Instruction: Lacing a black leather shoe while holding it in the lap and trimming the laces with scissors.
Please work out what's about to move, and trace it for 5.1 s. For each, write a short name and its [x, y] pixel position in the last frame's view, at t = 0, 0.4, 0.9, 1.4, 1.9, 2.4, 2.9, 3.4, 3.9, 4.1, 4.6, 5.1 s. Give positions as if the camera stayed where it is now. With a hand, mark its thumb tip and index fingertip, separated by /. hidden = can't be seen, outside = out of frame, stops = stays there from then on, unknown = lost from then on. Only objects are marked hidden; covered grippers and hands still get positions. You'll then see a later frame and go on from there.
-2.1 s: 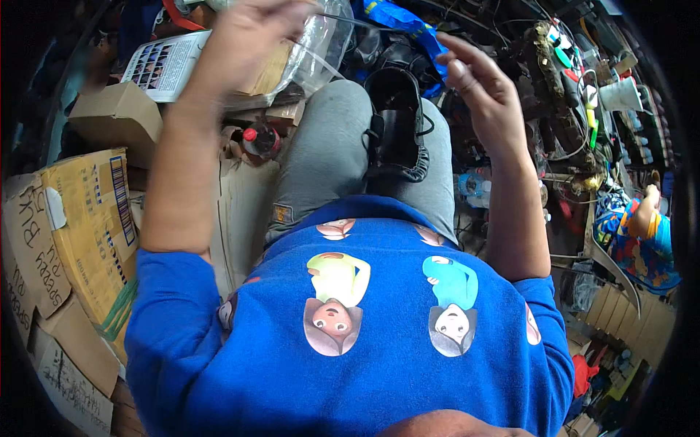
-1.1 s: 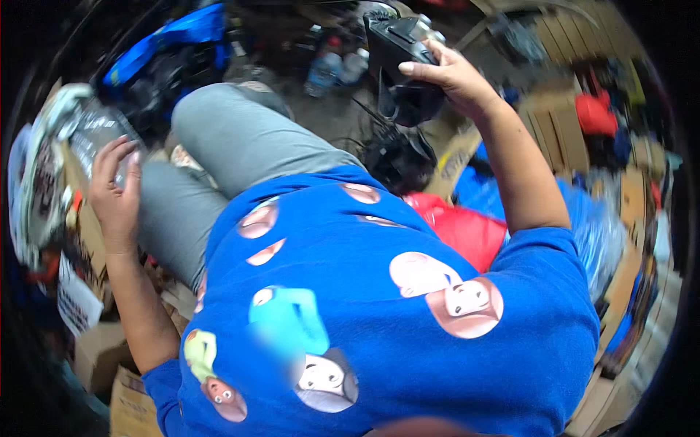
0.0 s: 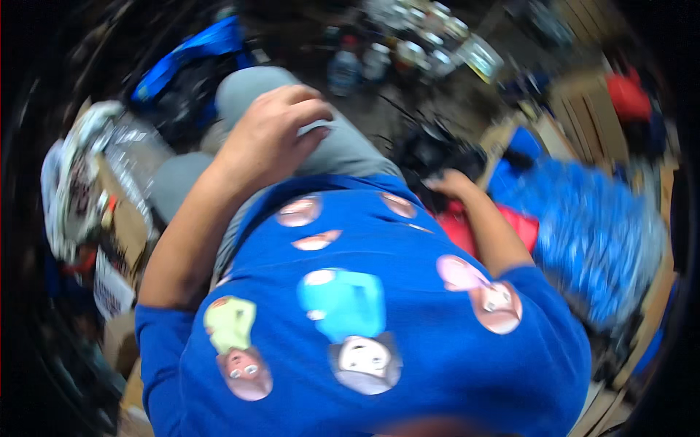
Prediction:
black leather shoe upper: hidden [140, 128] [148, 116] [159, 111] [165, 130] [145, 216] [150, 204] [127, 172] [122, 150] [109, 154] [106, 188] [92, 184]
black shoelace: hidden hidden hidden hidden [172, 88] [126, 193] [131, 177] [120, 146] [128, 127] [118, 148] [101, 202] [99, 176]
left hand: [316, 131]/[323, 115] [215, 116]/[212, 112] [166, 118]/[160, 127] [168, 114]/[165, 120] [163, 166]/[153, 146] [135, 247]/[144, 152] [114, 184]/[159, 138] [124, 138]/[147, 125] [103, 147]/[129, 122] [107, 141]/[130, 121] [66, 227]/[85, 180] [67, 199]/[94, 148]
right hand: [427, 185]/[440, 182] [291, 55]/[311, 54] [233, 114]/[240, 110] [212, 103]/[217, 97] [174, 56]/[183, 47] [131, 88]/[131, 102] [148, 168]/[130, 164] [134, 138]/[121, 139] [136, 113]/[114, 101] [141, 142]/[126, 120] [105, 161]/[96, 155] [123, 180]/[102, 179]

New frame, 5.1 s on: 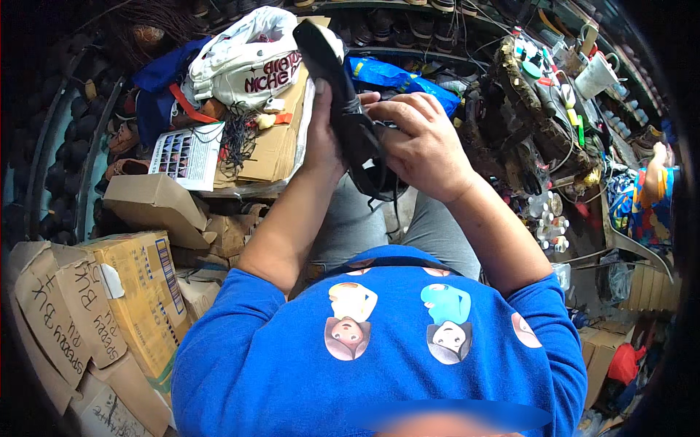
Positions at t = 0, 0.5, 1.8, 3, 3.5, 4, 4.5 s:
black leather shoe upper: [350, 118] [365, 110] [417, 115] [428, 202] [431, 202] [440, 189] [425, 201]
black shoelace: [366, 126] [408, 163] hidden [456, 207] [461, 201] [451, 199] [446, 209]
left hand: [308, 84]/[369, 95] [363, 93]/[350, 102] [394, 139]/[399, 109] [449, 165]/[442, 169] [454, 164]/[447, 156] [418, 220]/[442, 182] [418, 246]/[428, 189]
right hand: [378, 157]/[370, 134] [412, 148]/[414, 139] [625, 338]/[626, 334] [470, 195]/[473, 185] [467, 188]/[470, 198] [463, 198]/[464, 196] [447, 195]/[451, 189]

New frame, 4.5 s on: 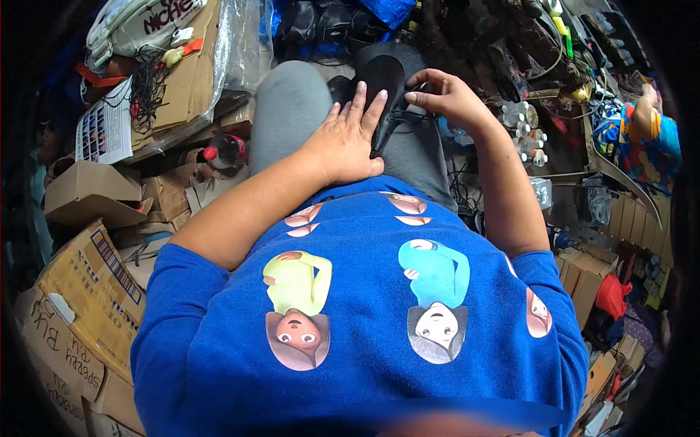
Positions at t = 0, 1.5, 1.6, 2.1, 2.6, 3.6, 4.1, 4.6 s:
black leather shoe upper: [381, 107] [364, 119] stops
black shoelace: [408, 115] [387, 114] [390, 110] [379, 107] [400, 109] [529, 396] [387, 140] [393, 155]
left hand: [378, 162]/[383, 92] [378, 109]/[382, 104] [381, 106]/[384, 101] [390, 90]/[368, 101] [386, 77]/[375, 89] unknown
right hand: [408, 97]/[413, 90] [398, 120]/[400, 111] [404, 119]/[409, 111] [395, 119]/[403, 95] [463, 120]/[470, 123] unknown

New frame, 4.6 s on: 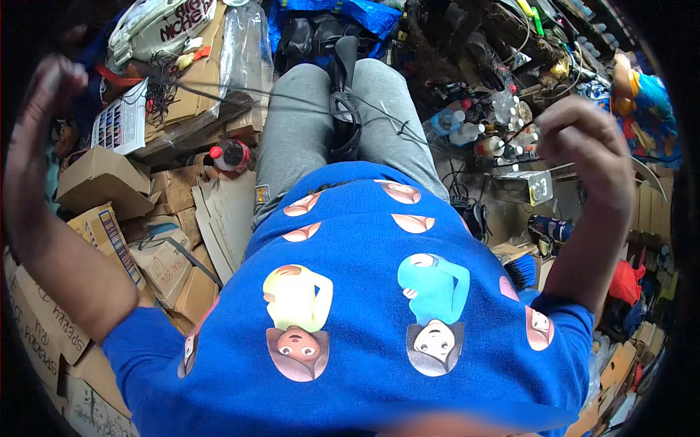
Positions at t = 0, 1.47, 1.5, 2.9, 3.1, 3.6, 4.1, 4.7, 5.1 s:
black shoelace: [355, 105] [318, 101] [318, 101] [318, 101] [373, 109] [367, 107] stops
right hand: [561, 139]/[536, 122] [344, 78]/[342, 50] [351, 78]/[352, 52] [393, 95]/[384, 86] [380, 102]/[379, 95] [372, 105]/[373, 99] [370, 107]/[371, 102] [376, 111]/[372, 106] [377, 106]/[373, 101]

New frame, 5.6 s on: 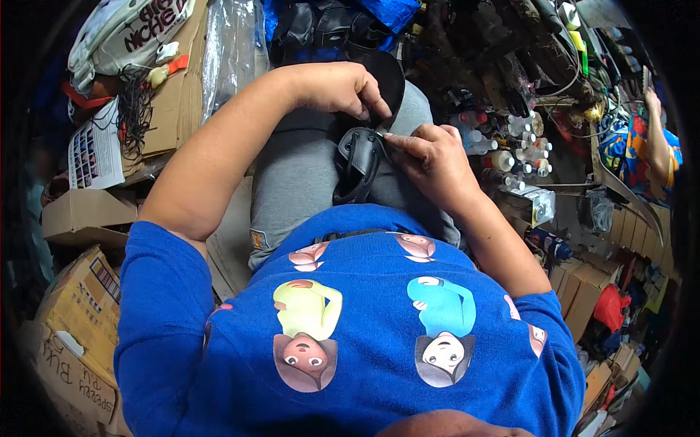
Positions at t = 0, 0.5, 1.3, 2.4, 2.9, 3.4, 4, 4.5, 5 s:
black shoelace: [382, 135] [383, 129] [376, 137] [369, 134] [338, 126] [370, 131] stops
left hand: [363, 121]/[383, 118] [368, 116]/[387, 115] [354, 156]/[355, 142] [253, 79]/[258, 72] [308, 143]/[318, 135] [342, 131]/[358, 127] [337, 131]/[359, 129] [334, 130]/[358, 128] [341, 130]/[357, 128]
right hand: [401, 158]/[392, 143] [406, 142]/[393, 134] [407, 144]/[390, 133] [406, 155]/[390, 141] [404, 166]/[388, 142] [419, 146]/[393, 139] [416, 144]/[391, 137] stops

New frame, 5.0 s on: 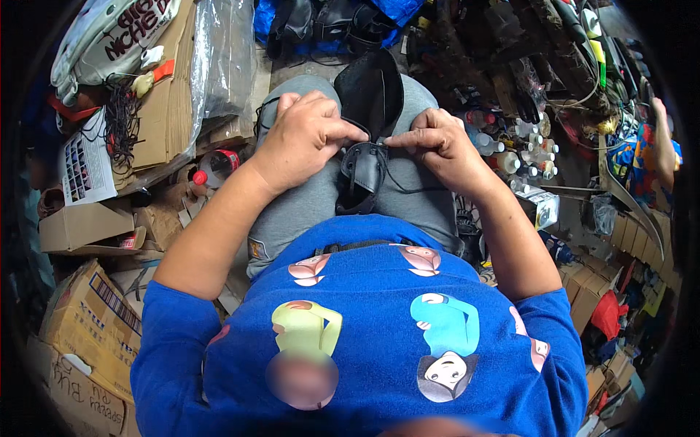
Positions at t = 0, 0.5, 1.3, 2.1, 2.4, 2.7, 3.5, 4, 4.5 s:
black shoelace: [374, 142] [373, 141] [378, 139] [385, 151] [383, 144] stops
left hand: [342, 139]/[359, 138] [334, 144]/[345, 136] [353, 138]/[359, 128] [349, 136]/[362, 130] [301, 235]/[304, 222] [294, 293]/[299, 275] [272, 245]/[269, 235] [269, 283]/[269, 271] [333, 132]/[336, 121]
right hand: [419, 154]/[392, 147] [415, 156]/[391, 144] [393, 150]/[393, 138] [449, 137]/[453, 131] [446, 225]/[439, 217] [441, 285]/[430, 258] [435, 238]/[439, 228] [439, 254]/[441, 242] [413, 155]/[417, 145]

